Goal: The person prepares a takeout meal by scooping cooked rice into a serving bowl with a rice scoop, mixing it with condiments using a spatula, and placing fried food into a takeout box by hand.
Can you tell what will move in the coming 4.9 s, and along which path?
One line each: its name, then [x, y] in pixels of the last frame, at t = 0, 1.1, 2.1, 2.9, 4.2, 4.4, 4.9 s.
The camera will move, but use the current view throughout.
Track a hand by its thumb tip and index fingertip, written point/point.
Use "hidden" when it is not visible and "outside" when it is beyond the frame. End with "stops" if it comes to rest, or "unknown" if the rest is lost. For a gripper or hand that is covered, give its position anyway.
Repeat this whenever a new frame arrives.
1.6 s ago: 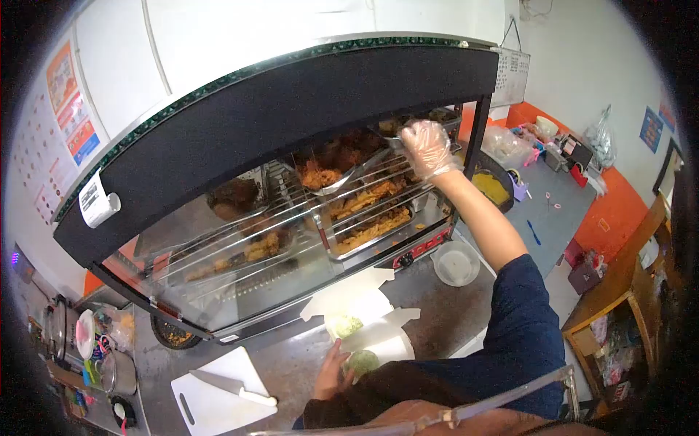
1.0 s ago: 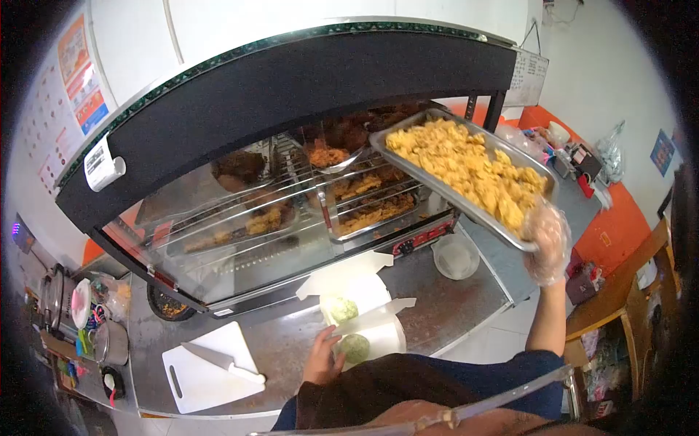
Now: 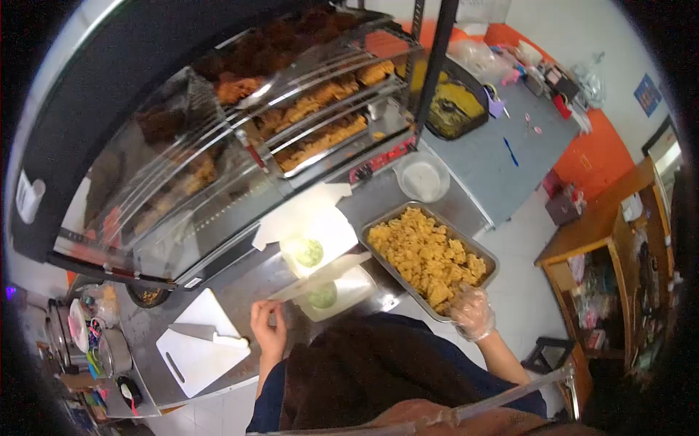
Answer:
metal tray of golden fried bits: [426, 258] [400, 227] stops
left hand: [278, 308]/[279, 304] [256, 301]/[249, 295] [258, 295]/[248, 289] [254, 292]/[246, 284] [302, 301]/[303, 292] [301, 300]/[301, 290] [293, 292]/[290, 281]
right hand: [452, 313]/[451, 311] [369, 12]/[365, 2] [370, 6]/outside [358, 19]/[351, 10] [315, 236]/[317, 233] [322, 220]/[323, 216] [338, 37]/[340, 29]

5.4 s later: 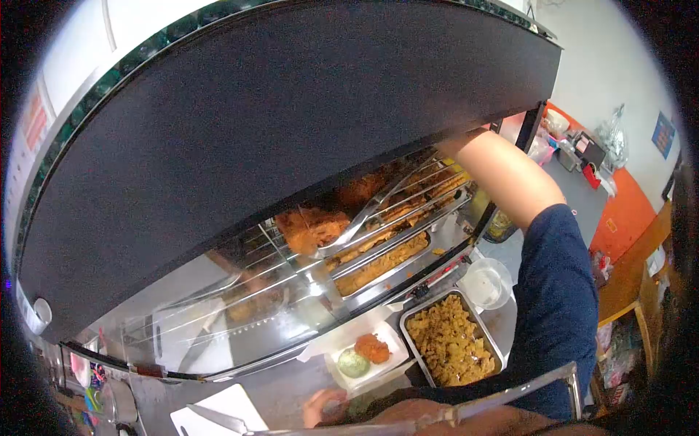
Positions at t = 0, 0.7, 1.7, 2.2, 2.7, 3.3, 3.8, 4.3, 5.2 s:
orange fried chicken piece: hidden [423, 140] [387, 391] [387, 391] [387, 391] [387, 391] [387, 391] [387, 391] [441, 339]
left hand: [346, 403]/[343, 395] [344, 409]/[339, 398] outside [294, 423]/[280, 418] [277, 419]/[266, 415] outside/[275, 434] outside/[291, 435] outside outside
right hand: [380, 100]/[379, 88] [434, 131]/[433, 120] [463, 337]/[451, 332] [424, 118]/[419, 102] [399, 107]/[397, 89] [365, 101]/[365, 80] [427, 120]/[422, 94] [410, 204]/[406, 180] [428, 389]/[427, 337]

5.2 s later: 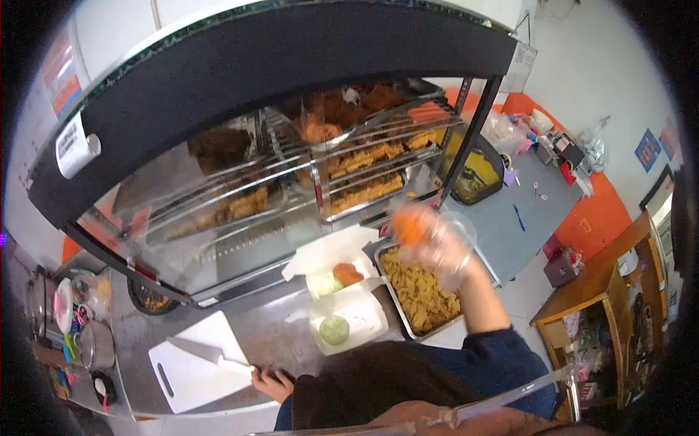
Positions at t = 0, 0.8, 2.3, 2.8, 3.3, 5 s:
left hand: [275, 373]/[263, 371] [267, 365]/[261, 366] [262, 343]/[259, 342] [258, 345]/[256, 344] [253, 353]/[251, 351] [276, 373]/[268, 372]
right hand: [399, 255]/[397, 215] [382, 76]/[384, 62] unknown

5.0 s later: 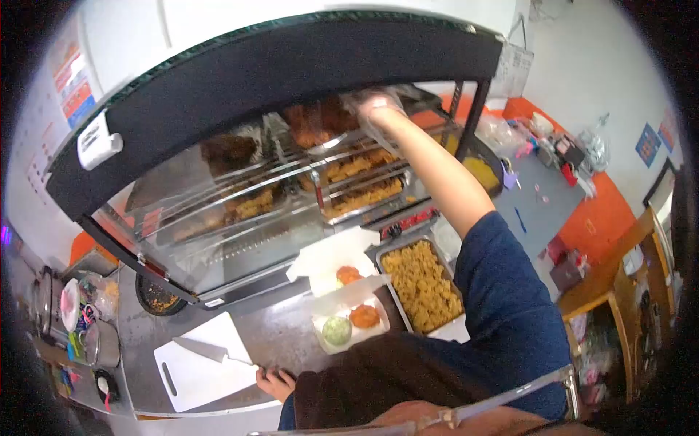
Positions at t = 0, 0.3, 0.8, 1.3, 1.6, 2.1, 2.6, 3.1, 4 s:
metal tray of golden fried bits: [422, 286] [422, 286] [417, 294] [455, 250] [444, 140] [396, 97] [410, 92] stops
sliding glass door of the food warmer: [218, 209] [218, 209] [218, 209] [218, 209] [218, 209] [218, 209] [218, 209] [250, 196] [363, 164]
left hand: [278, 372]/[271, 371] [278, 372]/[271, 372] [285, 368]/[278, 367] [281, 370]/[278, 368] [281, 372]/[276, 370] [272, 371]/[263, 367] [321, 261]/[310, 236] [349, 209]/[318, 198] [458, 181]/[443, 150]
right hand: [349, 102]/[358, 94] [436, 266]/[451, 260] [450, 313]/[452, 312] [513, 278]/[510, 257] [508, 172]/[503, 166] [424, 82]/[424, 87] [450, 147]/[455, 129] [532, 266]/[536, 259] [517, 266]/[514, 260]

